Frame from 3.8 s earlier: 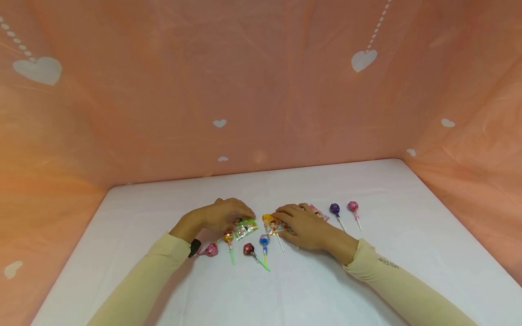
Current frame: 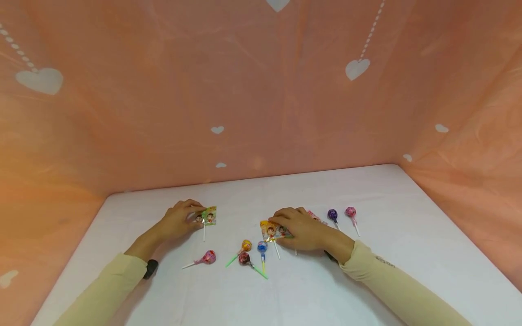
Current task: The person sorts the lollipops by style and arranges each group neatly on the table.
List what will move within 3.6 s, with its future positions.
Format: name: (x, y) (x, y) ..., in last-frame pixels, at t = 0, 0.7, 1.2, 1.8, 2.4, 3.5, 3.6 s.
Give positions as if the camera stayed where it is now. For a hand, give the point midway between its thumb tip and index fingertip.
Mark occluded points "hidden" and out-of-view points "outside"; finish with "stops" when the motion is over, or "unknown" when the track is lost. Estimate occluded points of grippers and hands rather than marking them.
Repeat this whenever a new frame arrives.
orange flat-packet lollipop: (272, 230) (273, 229) (273, 230) (274, 231) (268, 217) (239, 210) (237, 211)
right hand: (270, 231) (270, 232) (270, 232) (271, 233) (264, 220) (236, 213) (234, 212)

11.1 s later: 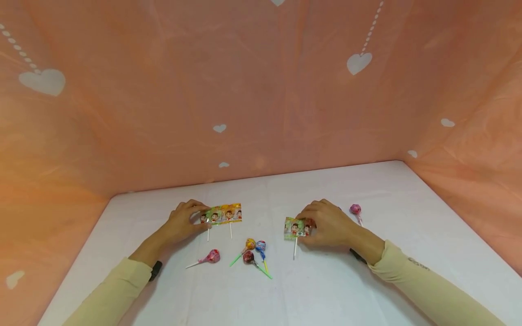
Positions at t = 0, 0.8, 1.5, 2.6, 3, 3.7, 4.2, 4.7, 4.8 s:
green flat-packet lollipop: (297, 228) (291, 218) (282, 219) (272, 219) (270, 218) (265, 217) (261, 215) (259, 210) (259, 209)
right hand: (295, 232) (288, 222) (280, 223) (271, 221) (268, 221) (263, 219) (260, 218) (258, 212) (257, 211)

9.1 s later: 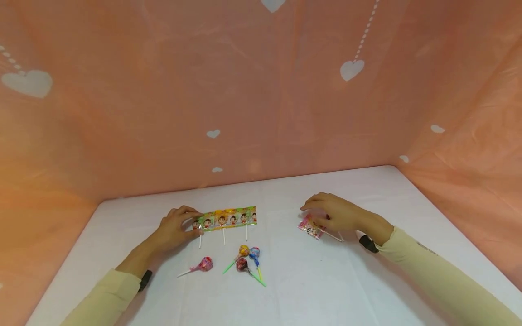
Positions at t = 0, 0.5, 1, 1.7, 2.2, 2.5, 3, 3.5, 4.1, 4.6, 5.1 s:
pink flat-packet lollipop: (312, 226) (311, 227) (311, 226) (309, 225) (307, 219) (302, 219) (291, 220) (280, 217) (272, 215) (266, 214) (265, 214)
right hand: (305, 216) (310, 225) (311, 226) (308, 226) (307, 221) (302, 221) (290, 220) (280, 217) (270, 215) (264, 214) (264, 216)

